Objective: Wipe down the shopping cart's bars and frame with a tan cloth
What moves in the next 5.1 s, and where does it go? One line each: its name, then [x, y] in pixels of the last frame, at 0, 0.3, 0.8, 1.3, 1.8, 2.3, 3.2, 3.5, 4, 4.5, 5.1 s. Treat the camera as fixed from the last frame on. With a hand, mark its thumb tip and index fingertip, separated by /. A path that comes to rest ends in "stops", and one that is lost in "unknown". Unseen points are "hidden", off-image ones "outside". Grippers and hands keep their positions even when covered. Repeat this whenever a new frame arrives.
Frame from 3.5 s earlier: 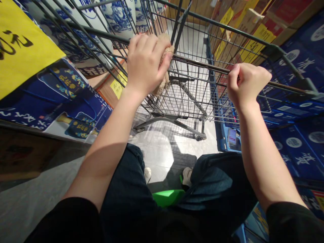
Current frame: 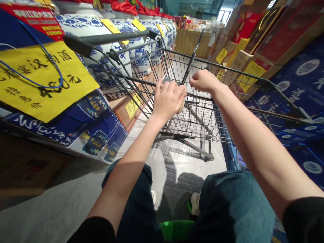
tan cloth: [181, 104] [155, 94] [173, 103] [179, 103] [152, 90] [161, 94] [167, 100] [174, 104] [172, 103] [152, 95] [171, 99]
metal wire shopping cart: [197, 105] [194, 103] [195, 102] [194, 100] [192, 100] [192, 100] [192, 102] [192, 105] [193, 105] [189, 104] [189, 104]
left hand: [186, 93]/[185, 90] [155, 78]/[157, 72] [175, 89]/[176, 84] [184, 96]/[184, 83] [153, 78]/[152, 76] [159, 80]/[157, 77] [168, 86]/[167, 81] [175, 89]/[175, 89] [171, 87]/[172, 87] [150, 78]/[152, 78] [170, 85]/[170, 83]
right hand: [187, 80]/[191, 85] [189, 92]/[192, 97] [193, 97]/[192, 102] [196, 97]/[195, 102] [191, 101]/[193, 101] [191, 96]/[192, 100] [194, 77]/[194, 67] [192, 97]/[192, 100] [192, 79]/[192, 85] unknown

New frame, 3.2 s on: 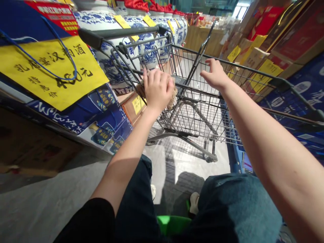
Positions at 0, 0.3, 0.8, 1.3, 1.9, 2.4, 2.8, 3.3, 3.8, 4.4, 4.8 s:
tan cloth: [172, 96] [179, 100] [177, 99] [158, 91] [176, 95] [175, 98] [179, 100] [170, 92] [188, 98] [183, 93] [168, 86]
metal wire shopping cart: [197, 100] [198, 103] [198, 102] [194, 101] [194, 101] [194, 101] [193, 101] [195, 99] [204, 99] [204, 94] [200, 94]
left hand: [173, 82]/[173, 77] [181, 85]/[181, 85] [177, 83]/[178, 83] [156, 73]/[158, 73] [175, 80]/[176, 79] [175, 81]/[176, 81] [180, 83]/[181, 82] [170, 76]/[172, 76] [195, 82]/[196, 82] [189, 75]/[187, 77] [175, 65]/[173, 69]
right hand: [202, 74]/[202, 64] [198, 95]/[198, 98] [199, 75]/[198, 82] unknown

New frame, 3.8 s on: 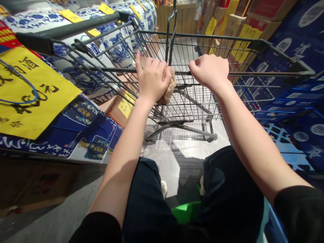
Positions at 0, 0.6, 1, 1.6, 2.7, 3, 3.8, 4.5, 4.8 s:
tan cloth: [169, 88] [162, 84] [146, 81] [140, 79] [162, 82] [115, 86] [168, 89] [152, 82] [118, 84]
left hand: [170, 68]/[173, 68] [162, 62]/[162, 65] [144, 54]/[145, 60] [143, 60]/[141, 59] [159, 66]/[163, 63] [135, 61]/[140, 59] [167, 73]/[170, 65] [146, 64]/[149, 64] [141, 65]/[143, 64]
right hand: [189, 62]/[194, 72] [190, 55]/[194, 66] [191, 56]/[194, 66] [191, 56]/[194, 64] [191, 60]/[195, 69] [192, 61]/[194, 71] stops

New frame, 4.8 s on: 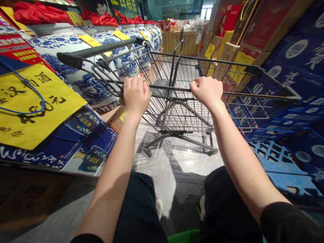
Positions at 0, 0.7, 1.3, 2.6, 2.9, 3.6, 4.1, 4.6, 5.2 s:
tan cloth: [124, 100] [163, 92] [166, 93] [169, 98] [148, 88] [155, 88] [140, 93] [164, 98] [171, 95]
left hand: [146, 84]/[149, 83] [164, 89]/[164, 85] [163, 90]/[165, 85] [164, 95]/[171, 83] [148, 93]/[151, 79] [155, 93]/[156, 80] [138, 86]/[139, 82] [160, 92]/[161, 84] [168, 93]/[169, 85]

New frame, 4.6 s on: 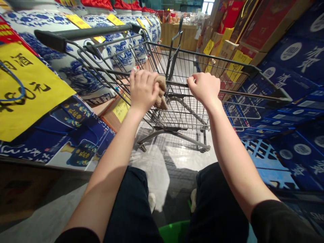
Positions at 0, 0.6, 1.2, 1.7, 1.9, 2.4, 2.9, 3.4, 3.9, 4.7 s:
tan cloth: [160, 92] [167, 90] [169, 87] [153, 85] [172, 88] [141, 81] [139, 86] [168, 88] [138, 80] [145, 80]
left hand: [156, 86]/[158, 77] [164, 86]/[166, 79] [166, 85]/[167, 79] [148, 78]/[151, 77] [170, 86]/[173, 81] [141, 78]/[143, 74] [143, 88]/[145, 71] [163, 93]/[167, 77] [140, 84]/[140, 71] [149, 90]/[149, 71]

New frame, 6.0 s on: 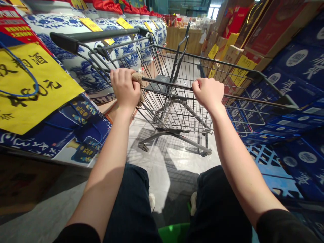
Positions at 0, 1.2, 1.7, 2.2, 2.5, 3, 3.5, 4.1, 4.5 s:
tan cloth: [139, 84] [181, 96] [141, 82] [163, 92] [130, 78] [147, 86] [174, 94] [152, 82] [134, 84]
left hand: [143, 87]/[141, 70] [174, 94]/[183, 82] [146, 87]/[150, 75] [157, 86]/[162, 78] [127, 75]/[128, 71] [143, 83]/[146, 73] [168, 91]/[173, 80] [149, 87]/[153, 73] [137, 85]/[140, 69]

